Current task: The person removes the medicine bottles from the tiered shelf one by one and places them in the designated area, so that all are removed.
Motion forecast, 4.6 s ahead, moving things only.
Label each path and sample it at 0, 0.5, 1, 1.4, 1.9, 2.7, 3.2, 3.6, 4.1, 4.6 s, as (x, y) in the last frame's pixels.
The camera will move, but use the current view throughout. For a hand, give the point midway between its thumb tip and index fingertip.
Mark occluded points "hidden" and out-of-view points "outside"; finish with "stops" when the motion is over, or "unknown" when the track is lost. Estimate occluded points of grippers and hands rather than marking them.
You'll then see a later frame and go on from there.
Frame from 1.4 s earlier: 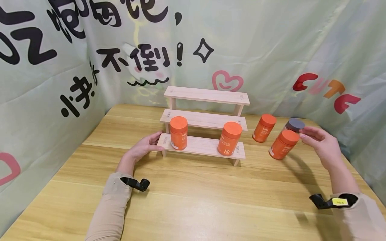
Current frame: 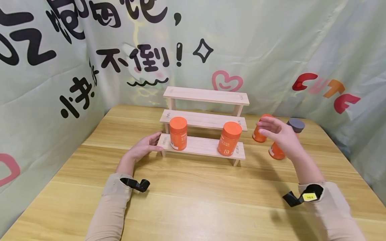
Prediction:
orange medicine bottle: (230, 139) (230, 139) (229, 139) (229, 139) (236, 137) (257, 137) (268, 142) (273, 148) (273, 154) (272, 157)
right hand: (263, 125) (246, 128) (236, 133) (234, 133) (242, 130) (264, 131) (276, 137) (279, 143) (281, 150) (280, 152)

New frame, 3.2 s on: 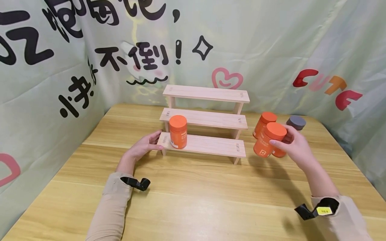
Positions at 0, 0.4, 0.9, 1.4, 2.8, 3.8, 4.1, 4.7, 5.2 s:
orange medicine bottle: (269, 140) (274, 146) (274, 152) stops
right hand: (277, 135) (280, 140) (282, 147) (281, 150) (289, 141) (252, 119) (233, 116) (203, 119) (186, 123)

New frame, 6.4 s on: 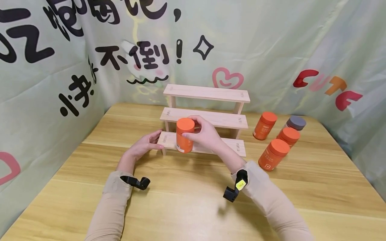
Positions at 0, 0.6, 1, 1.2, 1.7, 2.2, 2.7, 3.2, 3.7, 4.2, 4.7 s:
orange medicine bottle: (185, 135) (206, 134) (225, 135) (233, 133) (256, 127) (286, 121) (309, 124) (321, 135) (317, 145) (309, 155) (309, 158)
right hand: (187, 127) (210, 126) (230, 127) (239, 124) (264, 117) (297, 110) (321, 114) (335, 125) (329, 136) (320, 148) (319, 150)

